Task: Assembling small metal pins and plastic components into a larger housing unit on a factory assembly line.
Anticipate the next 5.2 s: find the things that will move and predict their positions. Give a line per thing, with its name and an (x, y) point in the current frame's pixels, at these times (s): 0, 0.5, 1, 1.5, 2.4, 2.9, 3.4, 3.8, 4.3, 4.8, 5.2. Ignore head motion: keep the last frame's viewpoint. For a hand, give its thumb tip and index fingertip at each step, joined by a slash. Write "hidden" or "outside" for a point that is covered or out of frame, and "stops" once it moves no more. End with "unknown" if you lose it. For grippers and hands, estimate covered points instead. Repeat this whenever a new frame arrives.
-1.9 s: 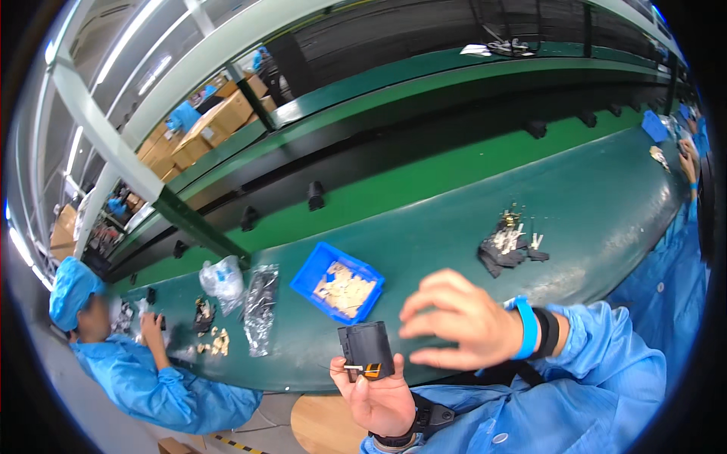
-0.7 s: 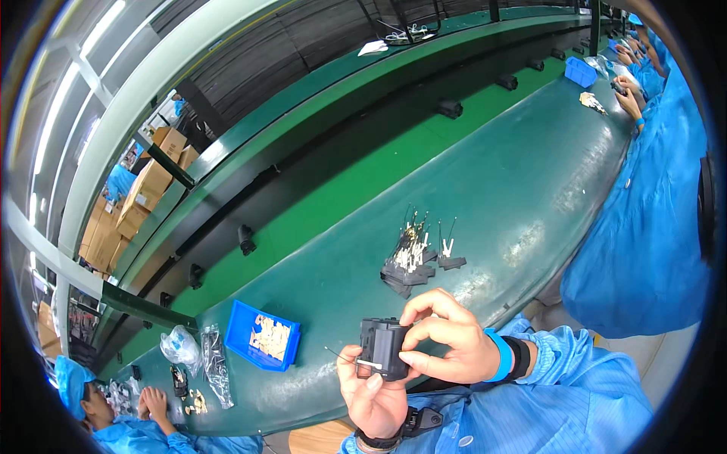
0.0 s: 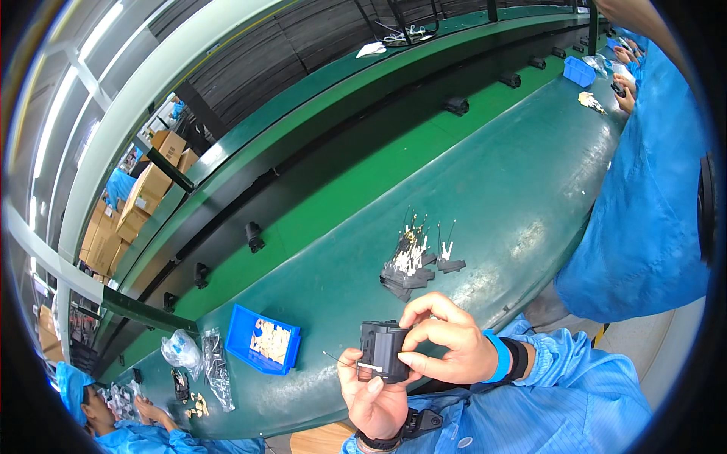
black plastic housing: (384, 351) (390, 349) (392, 352) (393, 348) (396, 328) (433, 255) (497, 154) (461, 139) (416, 115) (418, 119) (420, 122)
right hand: (406, 360)/(411, 350) (392, 377)/(385, 313) (400, 339)/(386, 318) (394, 341)/(383, 314) (401, 328)/(389, 293) (433, 259)/(434, 209) (517, 156)/(508, 112) (492, 133)/(472, 96) (434, 127)/(430, 93) (384, 108)/(391, 92) (444, 233)/(418, 221)

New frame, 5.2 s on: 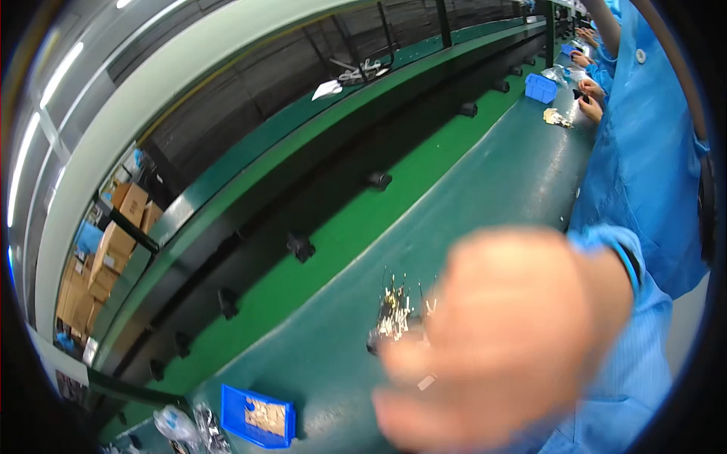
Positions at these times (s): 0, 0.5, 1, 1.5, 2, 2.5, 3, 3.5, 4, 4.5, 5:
black flexible antenna with wire: (447, 333) (447, 333) (430, 329) (429, 332) (428, 396) (418, 435) (413, 426) (408, 423) (404, 422) (402, 420) (398, 418)
beige adhesive backing paper: hidden hidden hidden hidden hidden (417, 431) (411, 422) (407, 419) hidden hidden hidden
left hand: outside outside (442, 411)/(436, 387) (436, 409)/(428, 387) (421, 416)/(399, 391) (416, 440)/(417, 426) (408, 437)/(404, 426) (414, 428)/(404, 421) (409, 427)/(403, 421) (407, 424)/(400, 416) (400, 422)/(393, 420)
right hand: (445, 341)/(415, 335) (531, 343)/(526, 337) (447, 332)/(448, 327) (443, 336)/(443, 331) (452, 387)/(441, 380) (428, 434)/(422, 429) (426, 427)/(421, 421) (424, 426)/(415, 420) (420, 429)/(411, 421) (414, 427)/(416, 422) (408, 421)/(412, 419)

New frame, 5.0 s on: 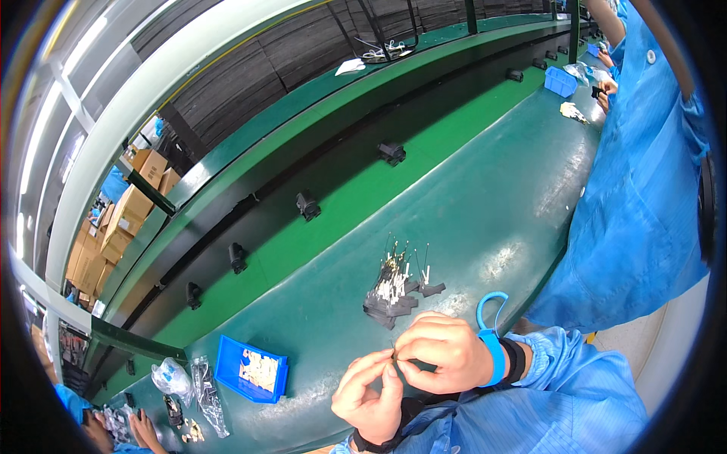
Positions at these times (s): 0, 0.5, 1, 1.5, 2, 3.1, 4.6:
black flexible antenna with wire: (394, 355) (395, 352) (392, 341) (378, 345) (375, 365) (364, 396) (366, 335)
beige adhesive backing paper: hidden (375, 355) (367, 349) (356, 354) (360, 372) hidden hidden
left hand: (395, 365)/(389, 360) (368, 367)/(375, 361) (357, 360)/(366, 349) (344, 367)/(352, 357) (370, 387)/(355, 367) (366, 403)/(372, 395) (240, 362)/(236, 362)
right hand: (403, 362)/(407, 359) (403, 355)/(401, 354) (399, 347)/(392, 347) (389, 351)/(384, 352) (388, 367)/(387, 364) (378, 399)/(376, 398) (377, 341)/(375, 336)

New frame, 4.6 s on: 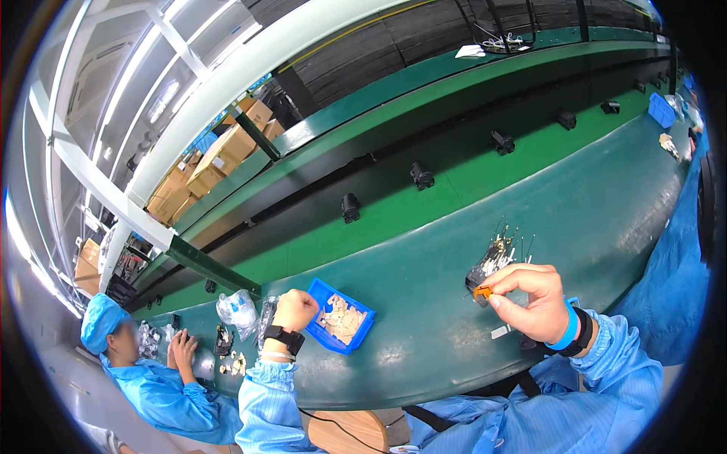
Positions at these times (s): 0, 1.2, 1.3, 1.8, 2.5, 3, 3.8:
black flexible antenna with wire: (483, 293) (449, 341) (444, 343) (456, 336) (453, 327) (489, 227) (541, 72)
left hand: (319, 308)/(315, 308) (438, 350)/(444, 345) (437, 346)/(440, 341) (444, 347)/(435, 333) (441, 340)/(439, 323) (394, 236)/(388, 218) (398, 179)/(386, 178)
right hand: (491, 301)/(491, 296) (478, 361)/(471, 350) (474, 361)/(473, 348) (456, 347)/(454, 321) (454, 327)/(451, 320) (497, 214)/(488, 214) (546, 82)/(549, 79)

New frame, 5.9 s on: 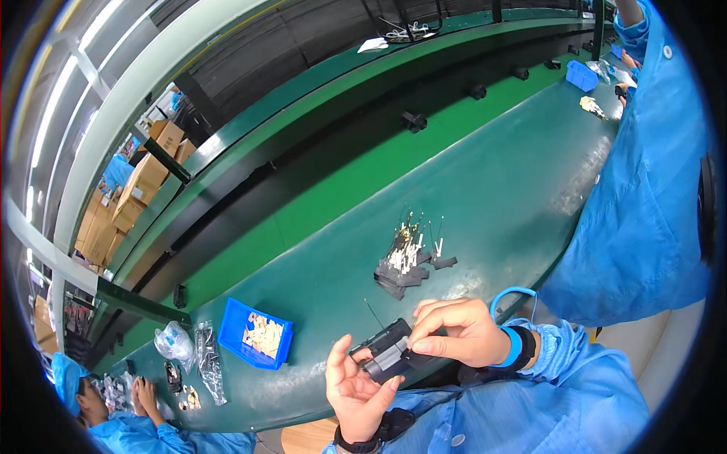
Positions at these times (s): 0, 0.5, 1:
black plastic housing: (384, 351) (392, 343) (402, 337)
black flexible antenna with wire: (402, 345) (387, 363) (398, 348)
left hand: (398, 381)/(352, 339) (408, 377)/(363, 342) (411, 372)/(371, 333)
right hand: (417, 343)/(410, 339) (404, 363)/(400, 358) (412, 347)/(408, 342)

